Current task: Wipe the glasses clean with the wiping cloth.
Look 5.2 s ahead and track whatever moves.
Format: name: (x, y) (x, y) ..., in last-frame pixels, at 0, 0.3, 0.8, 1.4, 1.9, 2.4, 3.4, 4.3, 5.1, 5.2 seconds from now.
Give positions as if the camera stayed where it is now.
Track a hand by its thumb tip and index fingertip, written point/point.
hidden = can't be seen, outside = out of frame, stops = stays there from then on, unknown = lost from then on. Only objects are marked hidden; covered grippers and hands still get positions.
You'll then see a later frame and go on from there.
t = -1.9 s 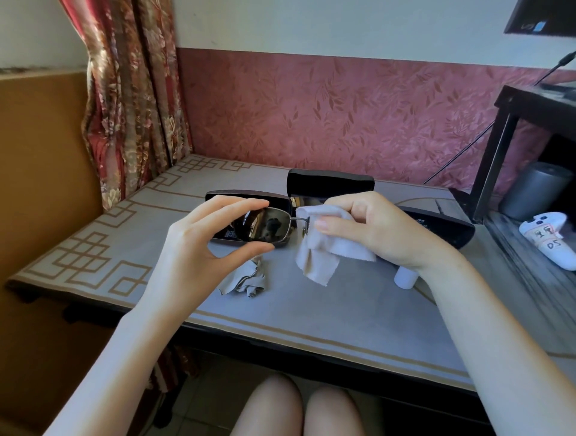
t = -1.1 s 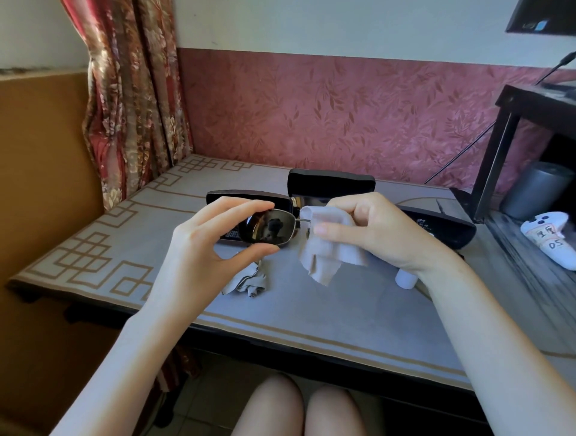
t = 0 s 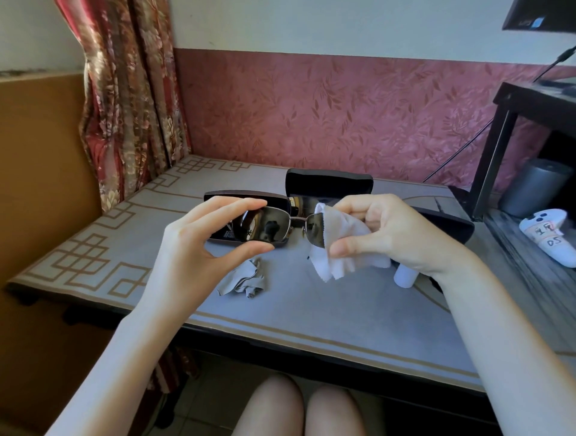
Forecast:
pale lilac wiping cloth: (340, 242) (332, 245) (331, 244) (353, 228) (333, 237) (333, 237) (337, 242) (351, 246) (329, 235) (327, 234)
left hand: (276, 243)/(266, 199) (279, 246)/(273, 203) (282, 250)/(277, 206) (268, 237)/(260, 194) (279, 246)/(269, 201) (276, 246)/(270, 201) (275, 246)/(269, 201) (268, 245)/(261, 201) (278, 248)/(271, 206) (278, 247)/(270, 204)
right hand: (326, 258)/(323, 235) (300, 228)/(325, 239) (313, 229)/(336, 244) (345, 207)/(332, 222) (311, 246)/(316, 232) (320, 242)/(321, 238) (327, 256)/(321, 236) (344, 248)/(325, 227) (309, 239)/(318, 235) (303, 221)/(318, 230)

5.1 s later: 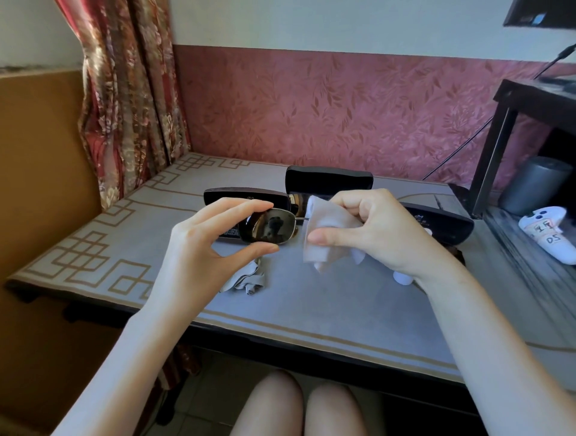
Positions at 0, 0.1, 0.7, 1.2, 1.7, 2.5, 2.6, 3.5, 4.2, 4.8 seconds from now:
dark-lens oval metal sunglasses: (298, 225) (295, 225) (298, 225) (298, 225) (303, 229) (266, 234) (264, 232) (319, 230) (310, 229) (310, 230)
pale lilac wiping cloth: (328, 232) (327, 231) (328, 232) (352, 231) (335, 240) (300, 242) (298, 244) (276, 242) (265, 247) (268, 247)
left hand: (278, 245)/(271, 203) (278, 243)/(270, 201) (282, 245)/(273, 202) (271, 244)/(264, 199) (281, 250)/(273, 203) (286, 250)/(283, 198) (279, 247)/(279, 204) (287, 239)/(295, 213) (277, 218)/(290, 225) (283, 222)/(292, 226)
right hand: (308, 236)/(318, 231) (303, 218)/(317, 227) (303, 220)/(316, 229) (341, 218)/(320, 215) (320, 250)/(323, 240) (274, 249)/(296, 242) (296, 241)/(292, 216) (311, 247)/(304, 207) (309, 252)/(306, 214) (315, 255)/(311, 219)

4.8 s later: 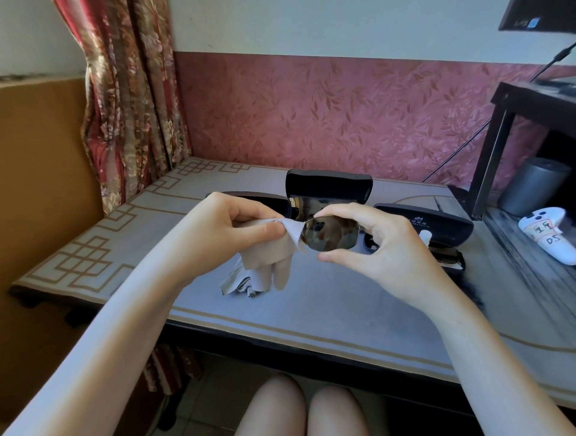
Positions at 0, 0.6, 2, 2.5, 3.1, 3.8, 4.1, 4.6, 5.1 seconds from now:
pale lilac wiping cloth: (269, 251) (271, 252) (277, 241) (265, 247) (276, 257) (268, 249) (275, 263) (275, 260) (268, 245)
left hand: (284, 226)/(293, 229) (286, 234)/(294, 234) (291, 205)/(288, 226) (274, 247)/(284, 225) (285, 258)/(303, 232) (266, 242)/(279, 225) (291, 254)/(288, 239) (274, 261)/(290, 234) (268, 232)/(278, 226)
right hand: (316, 258)/(311, 222) (315, 252)/(311, 216) (313, 247)/(316, 207) (320, 248)/(318, 204) (318, 255)/(317, 212) (327, 247)/(323, 204) (312, 258)/(313, 218) (323, 256)/(315, 215) (328, 251)/(320, 210)

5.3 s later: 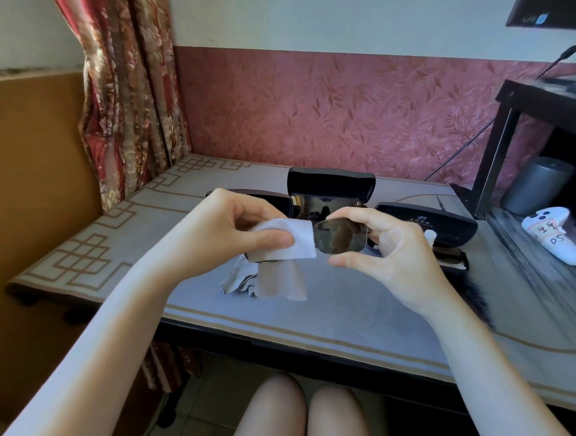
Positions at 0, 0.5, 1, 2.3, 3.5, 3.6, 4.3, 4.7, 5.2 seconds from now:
dark-lens oval metal sunglasses: (320, 235) (308, 235) (313, 234) (312, 221) (312, 221) (311, 222) (306, 223) (307, 224) (302, 230)
pale lilac wiping cloth: (282, 254) (272, 235) (257, 239) (212, 236) (302, 296) stops
left hand: (291, 239)/(291, 235) (274, 215)/(277, 223) (260, 245)/(274, 219) (201, 212)/(207, 206) (239, 206)/(257, 200) (233, 213)/(257, 203) (235, 217)/(257, 205) (261, 238)/(254, 191) (274, 255)/(264, 205)
right hand: (320, 257)/(318, 217) (317, 252)/(319, 213) (330, 250)/(325, 208) (332, 239)/(342, 197) (330, 248)/(350, 207) (328, 247)/(349, 206) (322, 249)/(337, 210) (324, 252)/(339, 212) (319, 256)/(338, 212)

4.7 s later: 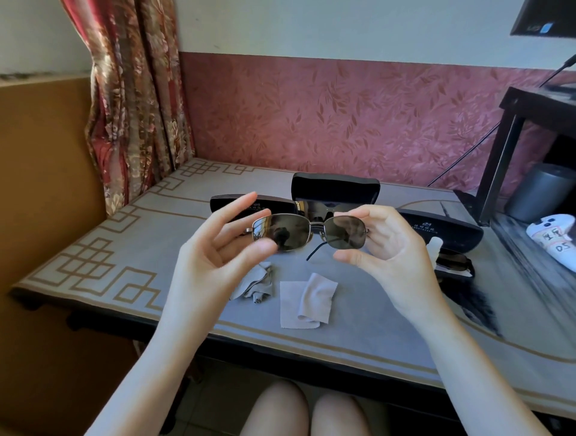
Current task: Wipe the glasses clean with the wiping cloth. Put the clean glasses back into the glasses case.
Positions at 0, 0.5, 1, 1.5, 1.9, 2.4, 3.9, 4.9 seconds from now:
dark-lens oval metal sunglasses: (315, 231) (310, 238) (304, 241) (262, 235) (246, 221) (245, 230) (244, 231) (270, 233)
left hand: (269, 246)/(262, 197) (282, 262)/(272, 212) (277, 270)/(269, 227) (240, 257)/(232, 222) (229, 241)/(221, 213) (231, 241)/(223, 210) (215, 236)/(217, 217) (376, 251)/(388, 232)
right hand: (331, 259)/(346, 219) (326, 263)/(346, 220) (326, 264)/(338, 222) (275, 235)/(271, 219) (256, 224)/(251, 218) (256, 227)/(249, 228) (261, 229)/(258, 217) (467, 254)/(463, 240)

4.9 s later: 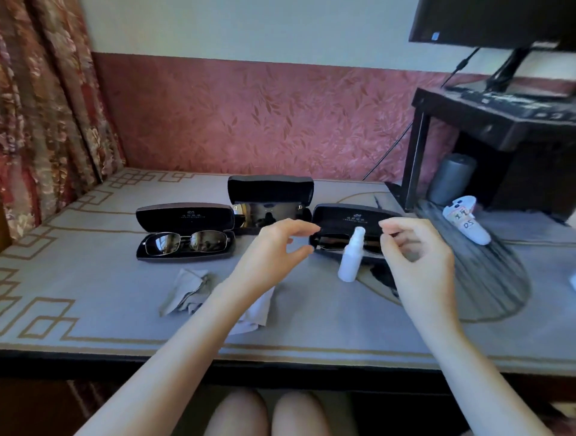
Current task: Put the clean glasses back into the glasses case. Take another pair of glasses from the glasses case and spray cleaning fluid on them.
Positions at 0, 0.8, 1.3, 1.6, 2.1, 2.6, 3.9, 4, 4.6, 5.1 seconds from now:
brown-lens rectangular sunglasses: (349, 244) (359, 245) (359, 245) (359, 230) (345, 202) (306, 187) (270, 207) (272, 211) (275, 214) (276, 215)
left hand: (309, 246)/(319, 227) (339, 247)/(337, 225) (341, 248)/(340, 222) (342, 241)/(339, 213) (327, 215)/(325, 184) (287, 205)/(282, 168) (256, 232)/(244, 191) (258, 236)/(246, 195) (262, 239)/(250, 199) (262, 239)/(249, 199)
right hand: (384, 239)/(378, 227) (374, 253)/(378, 231) (373, 251)/(379, 229) (376, 241)/(384, 218) (366, 215)/(377, 184) (334, 208)/(337, 170) (349, 254)/(357, 233) (345, 252)/(344, 243) (359, 222)/(331, 206) (333, 239)/(331, 200)

